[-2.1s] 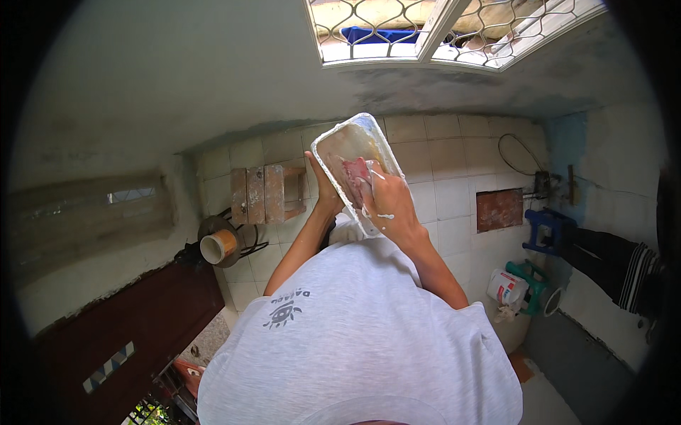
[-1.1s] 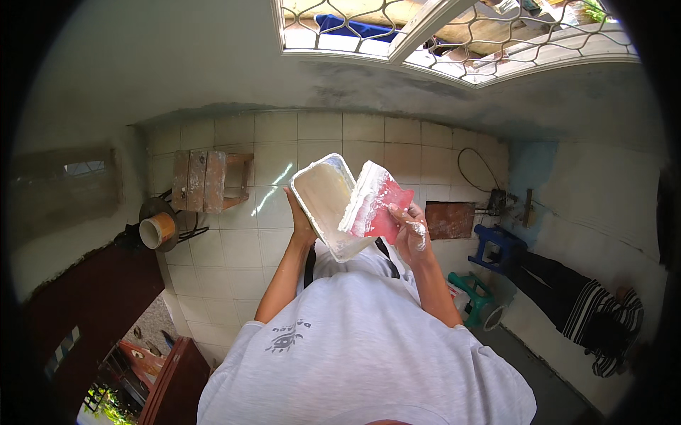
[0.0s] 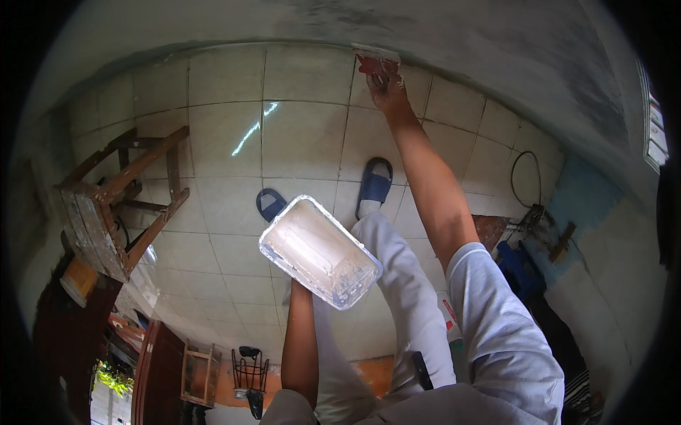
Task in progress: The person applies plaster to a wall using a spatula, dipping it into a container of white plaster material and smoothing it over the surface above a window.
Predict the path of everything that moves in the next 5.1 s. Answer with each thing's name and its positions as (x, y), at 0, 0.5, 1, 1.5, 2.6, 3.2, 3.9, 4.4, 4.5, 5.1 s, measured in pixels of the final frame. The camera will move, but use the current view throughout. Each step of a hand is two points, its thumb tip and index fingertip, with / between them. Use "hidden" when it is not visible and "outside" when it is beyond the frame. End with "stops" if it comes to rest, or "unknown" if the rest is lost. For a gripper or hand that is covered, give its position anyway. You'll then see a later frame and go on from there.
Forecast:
white rectangular plaster tray: (319, 252) (304, 262) (306, 253) (309, 258) hidden hidden hidden hidden hidden hidden
red plaster spatula: (377, 62) (435, 58) (375, 49) (429, 66) (405, 93) (414, 58) (419, 65) (455, 96) (421, 101) (439, 64)
right hand: (385, 64)/(385, 59) (444, 70)/(443, 58) (388, 51)/(391, 46) (439, 81)/(437, 70) (415, 99)/(415, 91) (429, 62)/(424, 56) (427, 71)/(426, 67) (470, 106)/(466, 97) (436, 111)/(434, 103) (436, 68)/(438, 55)

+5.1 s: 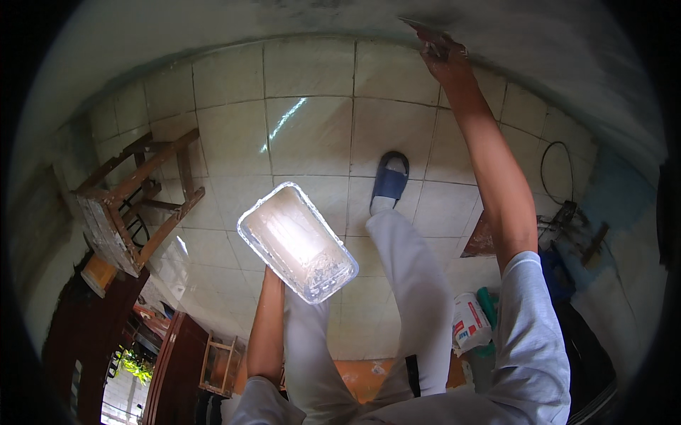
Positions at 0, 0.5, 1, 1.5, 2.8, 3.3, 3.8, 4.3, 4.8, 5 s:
white rectangular plaster tray: hidden hidden hidden (299, 239) (284, 244) stops
red plaster spatula: (430, 35) (418, 67) (457, 49) (413, 58) (420, 32) (387, 42) (421, 66) (432, 41) (387, 42) (396, 41)
right hand: (427, 39)/(428, 26) (428, 69)/(428, 66) (470, 54)/(463, 42) (419, 60)/(420, 57) (450, 45)/(448, 41) (392, 51)/(391, 46) (434, 75)/(430, 69) (451, 54)/(448, 44) (390, 41)/(390, 35) (413, 44)/(409, 36)

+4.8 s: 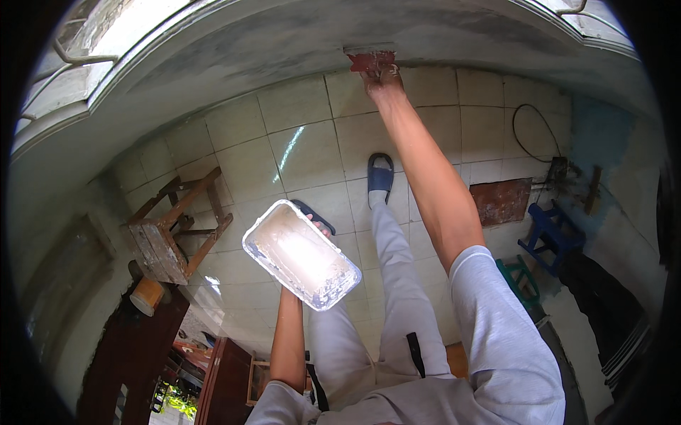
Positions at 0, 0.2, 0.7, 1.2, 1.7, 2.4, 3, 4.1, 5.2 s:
red plaster spatula: (370, 58) (374, 55) (384, 44) (380, 78) (393, 47) (382, 47) (404, 111) (404, 73) (388, 66)
right hand: (373, 57)/(372, 51) (389, 54)/(386, 47) (398, 41)/(391, 36) (384, 79)/(382, 74) (412, 57)/(406, 49) (397, 41)/(388, 36) (414, 119)/(411, 113) (410, 79)/(411, 70) (400, 62)/(397, 57)

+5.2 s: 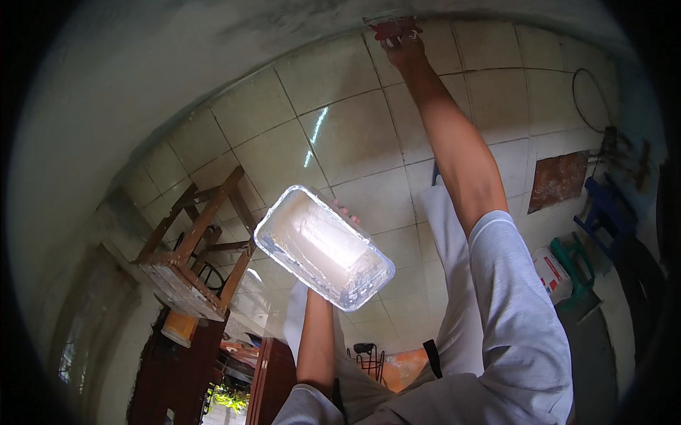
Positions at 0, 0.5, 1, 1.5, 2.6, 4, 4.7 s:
red plaster spatula: (392, 27) (420, 4) (386, 51) (382, 23) (385, 27) (382, 29) (406, 48)
left hand: (306, 223)/(334, 204) (298, 222)/(331, 202) (302, 220)/(332, 200) (303, 222)/(331, 203) (290, 222)/(317, 203) (288, 228)/(318, 211) (295, 227)/(328, 204)
right hand: (403, 19)/(398, 16) (436, 13)/(432, 5) (397, 48)/(393, 45) (390, 25)/(389, 17) (397, 19)/(389, 19) (390, 29)/(391, 25) (420, 57)/(419, 48)

